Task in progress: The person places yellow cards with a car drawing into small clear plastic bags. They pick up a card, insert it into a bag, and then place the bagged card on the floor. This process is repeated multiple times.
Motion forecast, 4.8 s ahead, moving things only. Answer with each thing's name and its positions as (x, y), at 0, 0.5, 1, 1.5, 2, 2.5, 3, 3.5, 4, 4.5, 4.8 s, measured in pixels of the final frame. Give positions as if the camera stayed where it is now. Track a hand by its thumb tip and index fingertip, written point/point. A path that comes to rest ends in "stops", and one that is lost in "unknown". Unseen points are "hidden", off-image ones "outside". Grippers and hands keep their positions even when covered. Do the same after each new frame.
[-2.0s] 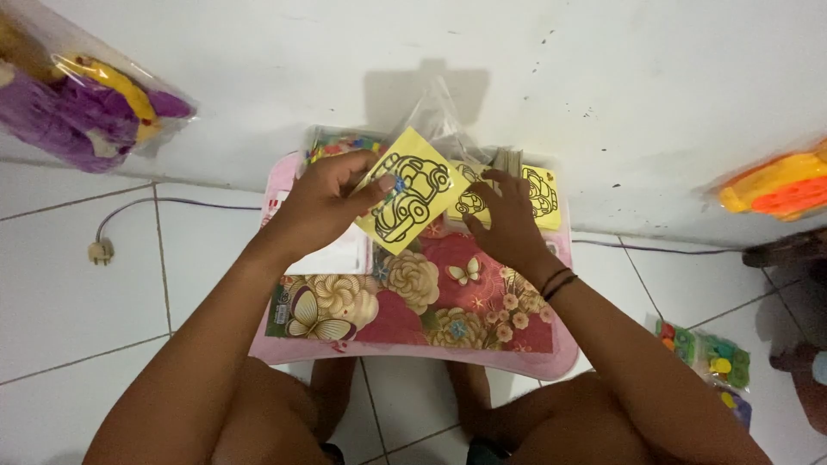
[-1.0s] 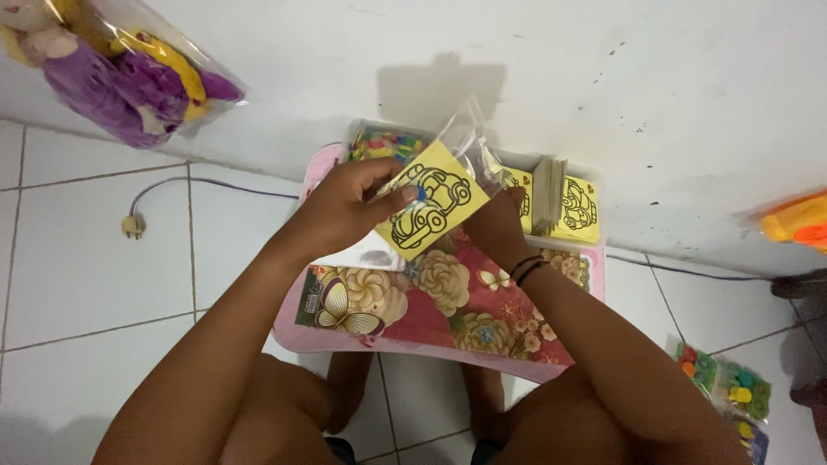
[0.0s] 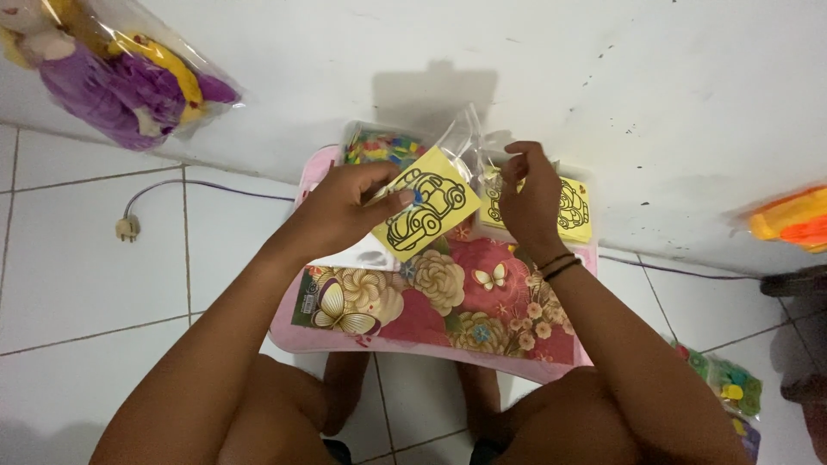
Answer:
yellow card with car drawing: (424, 204) (443, 228) (468, 242) (465, 240) (443, 247) (443, 243) (461, 238) (467, 233) (464, 239) stops
small clear plastic bag: (438, 181) (459, 217) (486, 237) (484, 236) (466, 246) (471, 237) (489, 224) (494, 219) (494, 225) stops
thin wooden stick: hidden (554, 173) (569, 190) (567, 197) (560, 203) (545, 219) (542, 229) (525, 226) (522, 226) hidden hidden
left hand: (400, 192)/(411, 195) (428, 217)/(432, 215) (457, 228)/(467, 215) (455, 224)/(462, 212) (435, 235)/(450, 213) (437, 227)/(450, 206) (450, 223)/(456, 214) (449, 214)/(456, 207) (445, 218)/(454, 215) (450, 221)/(453, 229) (450, 221)/(450, 231)
right hand: (511, 175)/(508, 152) (580, 164)/(590, 143) (600, 175)/(617, 155) (598, 181)/(611, 156) (582, 187)/(586, 158) (559, 200)/(556, 165) (551, 207)/(552, 178) (531, 217)/(542, 187) (536, 223)/(553, 177) (528, 241)/(540, 185) (527, 243)/(540, 187)

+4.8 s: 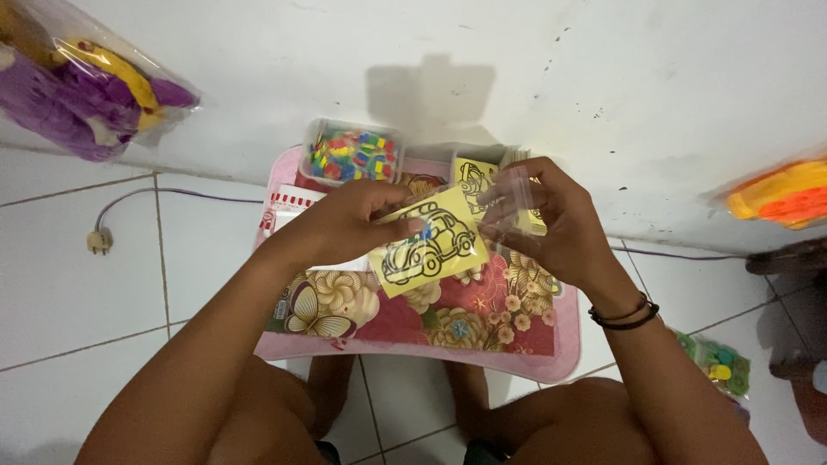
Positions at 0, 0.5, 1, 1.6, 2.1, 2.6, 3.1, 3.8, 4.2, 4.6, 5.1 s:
yellow card with car drawing: (429, 242) (428, 214) (432, 206) (436, 205) (460, 235) (461, 225) (458, 219) (458, 209) (465, 227) (466, 234) (470, 227)
small clear plastic bag: (455, 226) (449, 194) (450, 183) (449, 177) (462, 213) (465, 201) (459, 198) (458, 209) (463, 227) (464, 233) (466, 226)
left hand: (408, 219)/(412, 230) (402, 194)/(407, 202) (407, 193)/(408, 205) (407, 202)/(411, 205) (431, 212)/(444, 206) (422, 202)/(424, 140) (425, 198)/(436, 170) (421, 198)/(430, 186) (425, 211)/(435, 197) (421, 199)/(437, 191) (427, 208)/(443, 177)
right hand: (486, 238)/(495, 180) (564, 196)/(514, 157) (544, 205)/(521, 145) (535, 178)/(548, 126) (501, 205)/(497, 207) (508, 202)/(509, 204) (510, 201)/(538, 151) (495, 201)/(497, 189) (502, 205)/(502, 178) (503, 200)/(504, 161) (508, 194)/(508, 159)

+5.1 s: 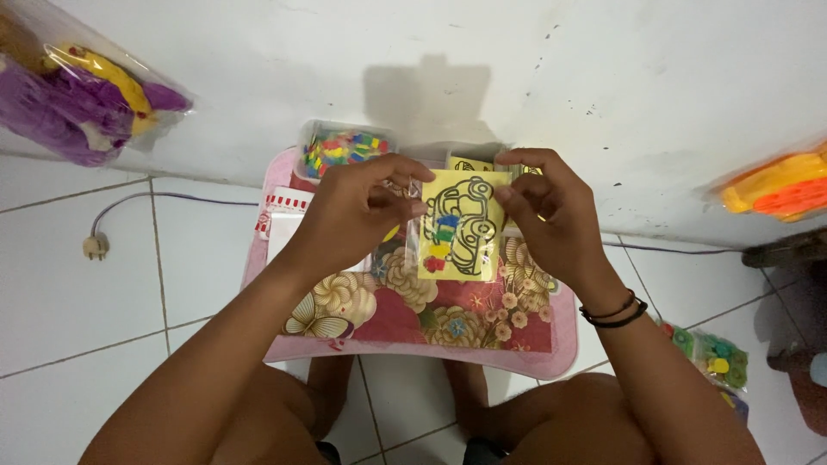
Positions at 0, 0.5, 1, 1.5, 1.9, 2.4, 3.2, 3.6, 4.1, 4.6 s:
yellow card with car drawing: (463, 225) (449, 220) (464, 213) (474, 203) (491, 205) (491, 200) (480, 195) (472, 196) (465, 205) (474, 208)
small clear plastic bag: (459, 225) (446, 218) (461, 213) (471, 202) (487, 205) (487, 200) (478, 195) (469, 196) (462, 205) (470, 208)
left hand: (419, 207)/(435, 176) (409, 194)/(430, 169) (418, 209)/(437, 169) (432, 201)/(442, 162) (451, 207)/(466, 167) (449, 199)/(461, 159) (437, 195)/(449, 154) (428, 194)/(439, 158) (422, 197)/(439, 165) (429, 223)/(432, 214)
right hand: (501, 192)/(500, 157) (487, 215)/(483, 165) (497, 200)/(504, 195) (504, 206)/(511, 204) (517, 205)/(524, 204) (518, 214)/(524, 208) (516, 204)/(516, 192) (507, 197)/(510, 194) (494, 196)/(498, 196) (508, 188)/(512, 192)

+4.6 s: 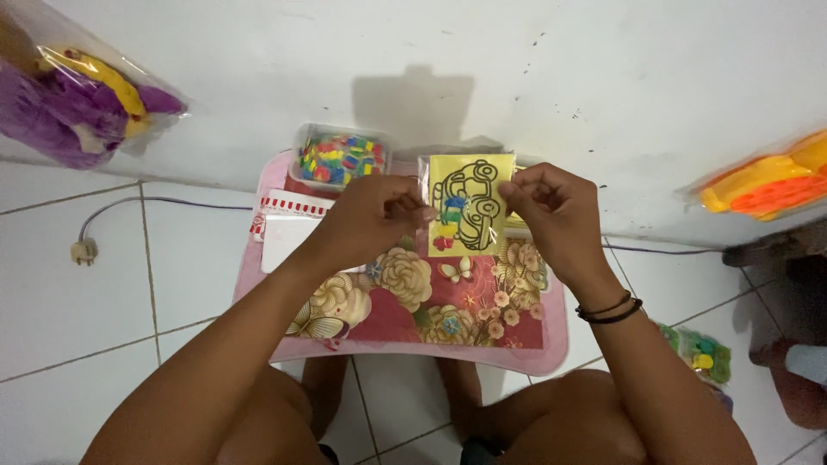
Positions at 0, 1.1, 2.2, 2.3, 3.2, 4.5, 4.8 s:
yellow card with car drawing: (468, 205) (525, 195) (606, 248) (605, 254) (567, 266) (573, 260) (573, 260)
small clear plastic bag: (464, 205) (521, 195) (604, 248) (603, 253) (566, 266) (572, 260) (573, 260)
left hand: (425, 220)/(428, 212) (472, 243)/(485, 236) (542, 313)/(557, 297) (551, 309)/(569, 292) (585, 268)/(594, 260) (570, 271)/(576, 267) (511, 267)/(525, 261)
right hand: (500, 186)/(504, 190) (564, 189)/(560, 201) (629, 248)/(626, 250) (625, 251)/(623, 254) (584, 265)/(584, 267) (569, 272)/(571, 265) (569, 248)/(559, 248)

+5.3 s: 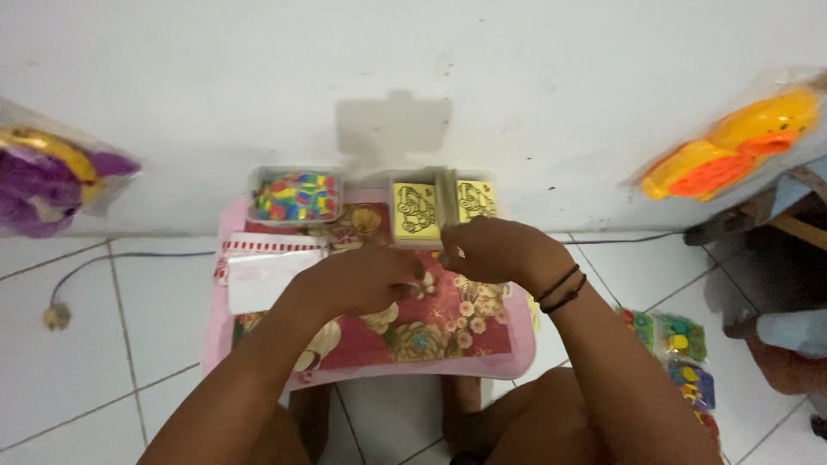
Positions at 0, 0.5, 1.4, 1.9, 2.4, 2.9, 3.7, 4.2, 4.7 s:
yellow card with car drawing: (415, 211) (415, 211) (415, 211) (415, 211) (432, 203) (437, 199) (390, 199) (350, 210) (333, 218)
left hand: (414, 287)/(419, 287) (383, 293)/(384, 280) (413, 290)/(417, 268) (407, 286)/(416, 267) (407, 285)/(409, 262) (403, 250)/(416, 205) (367, 201)/(373, 178) (325, 211)/(336, 183) (312, 219)/(328, 193)
right hand: (447, 257)/(453, 259) (450, 226)/(446, 210) (438, 232)/(436, 219) (441, 219)/(441, 221) (448, 207)/(443, 206) (465, 189)/(452, 192) (447, 186)/(439, 172) (376, 278)/(356, 268) (365, 262)/(354, 258)

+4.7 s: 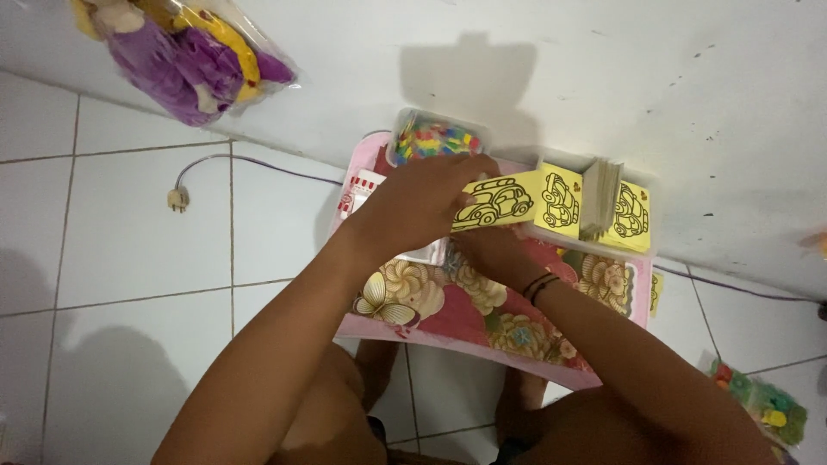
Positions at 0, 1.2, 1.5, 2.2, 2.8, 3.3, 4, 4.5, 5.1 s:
yellow card with car drawing: (491, 201) (497, 216) (498, 217) (533, 236) (591, 282) (602, 278) (600, 243) (677, 211) (706, 218)
small clear plastic bag: (426, 252) (434, 256) (442, 254) (577, 228) hidden hidden hidden hidden hidden
left hand: (469, 198)/(492, 174) (474, 209)/(502, 190) (478, 207)/(503, 189) (515, 216)/(525, 211) (585, 258)/(584, 248) (590, 258)/(599, 253) (582, 233)/(585, 225) (561, 224)/(580, 214) (558, 218)/(574, 162)
right hand: (463, 240)/(452, 233) (433, 229)/(454, 245) (442, 220)/(453, 230) (521, 219)/(525, 199) (629, 227)/(621, 195) (639, 239)/(640, 201) (627, 250)/(640, 230) (735, 201)/(744, 196) outside/(743, 192)

